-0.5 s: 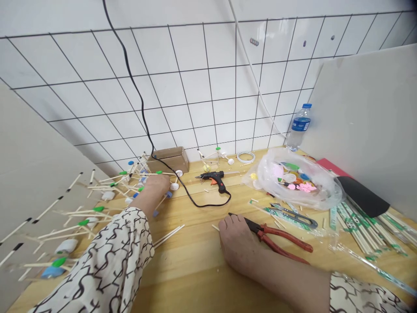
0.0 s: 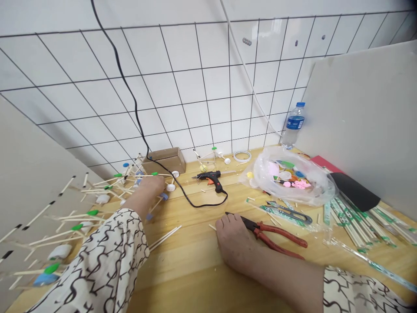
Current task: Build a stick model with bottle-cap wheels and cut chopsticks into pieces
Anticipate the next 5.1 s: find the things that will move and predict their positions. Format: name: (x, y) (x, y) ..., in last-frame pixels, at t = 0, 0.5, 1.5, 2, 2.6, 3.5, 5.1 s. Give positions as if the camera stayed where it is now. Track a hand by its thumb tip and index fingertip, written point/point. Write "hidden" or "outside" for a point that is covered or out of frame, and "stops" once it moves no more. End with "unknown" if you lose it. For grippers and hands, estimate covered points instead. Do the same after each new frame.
short chopstick piece: (213, 228) (213, 228) (213, 228) (210, 249) (211, 259) (213, 255) (209, 253)
short chopstick piece: hidden hidden hidden (197, 250) (208, 256) (212, 253) (208, 251)
right hand: (224, 236)/(222, 233) (224, 236)/(222, 234) (225, 239)/(222, 234) (224, 248)/(219, 246) (219, 253)/(220, 253) (223, 247)/(219, 251) (220, 247)/(218, 251)

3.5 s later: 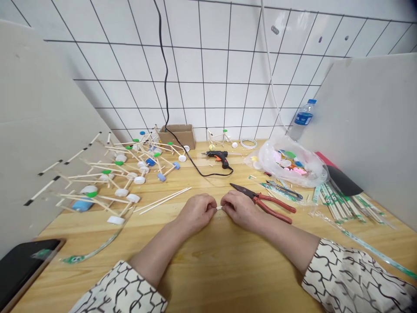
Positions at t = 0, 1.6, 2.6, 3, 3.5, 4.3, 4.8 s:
long wooden chopstick: (166, 201) (173, 195) (212, 194) (217, 196) (220, 196) (223, 198) (225, 199)
left hand: (213, 210)/(216, 213) (175, 195)/(176, 195) (214, 196)/(209, 198) (221, 196)/(218, 201) (223, 198)/(220, 201) (226, 200)/(223, 205) (229, 201)/(224, 206)
right hand: (226, 206)/(222, 209) (224, 206)/(222, 208) (227, 191)/(227, 185) (231, 187)/(234, 188) (237, 182)/(237, 188) (242, 181)/(240, 185) (241, 181)/(243, 185)

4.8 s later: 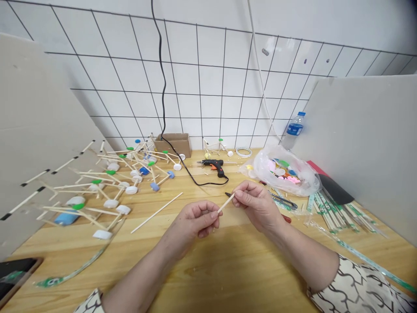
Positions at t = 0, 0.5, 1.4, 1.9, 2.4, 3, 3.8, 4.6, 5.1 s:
red-handled pliers: (285, 218) (285, 218) (285, 218) (285, 218) (285, 218) (285, 218) (249, 205) (241, 206) (231, 207)
long wooden chopstick: (220, 210) (219, 211) (213, 208) (212, 209) (209, 205) (211, 209) (201, 197) (195, 200) (197, 195)
left hand: (223, 212)/(219, 217) (224, 213)/(221, 218) (216, 210)/(215, 215) (215, 210)/(214, 215) (213, 207)/(211, 211) (214, 210)/(212, 215) (205, 199)/(204, 203) (201, 199)/(201, 198) (202, 195)/(201, 197)
right hand: (235, 192)/(237, 195) (233, 192)/(236, 195) (228, 195)/(230, 200) (225, 198)/(230, 202) (228, 193)/(230, 196) (229, 193)/(233, 200) (241, 205)/(249, 205) (251, 214)/(258, 223) (239, 217)/(233, 221)

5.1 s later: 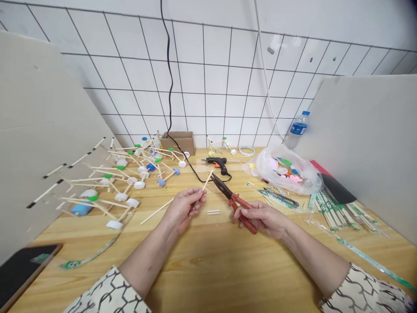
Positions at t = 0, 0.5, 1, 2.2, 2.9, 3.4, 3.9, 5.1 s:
long wooden chopstick: (202, 190) (203, 188) (208, 191) stops
left hand: (207, 190)/(206, 193) (207, 189)/(205, 194) (210, 191)/(207, 196) (210, 193)/(208, 199) (211, 193)/(207, 199) stops
right hand: (241, 212)/(236, 215) (240, 212)/(233, 214) (237, 224)/(234, 226) (238, 226)/(237, 230) (239, 225)/(235, 228) (240, 224)/(238, 230) (238, 227)/(237, 230) (238, 227)/(235, 228)

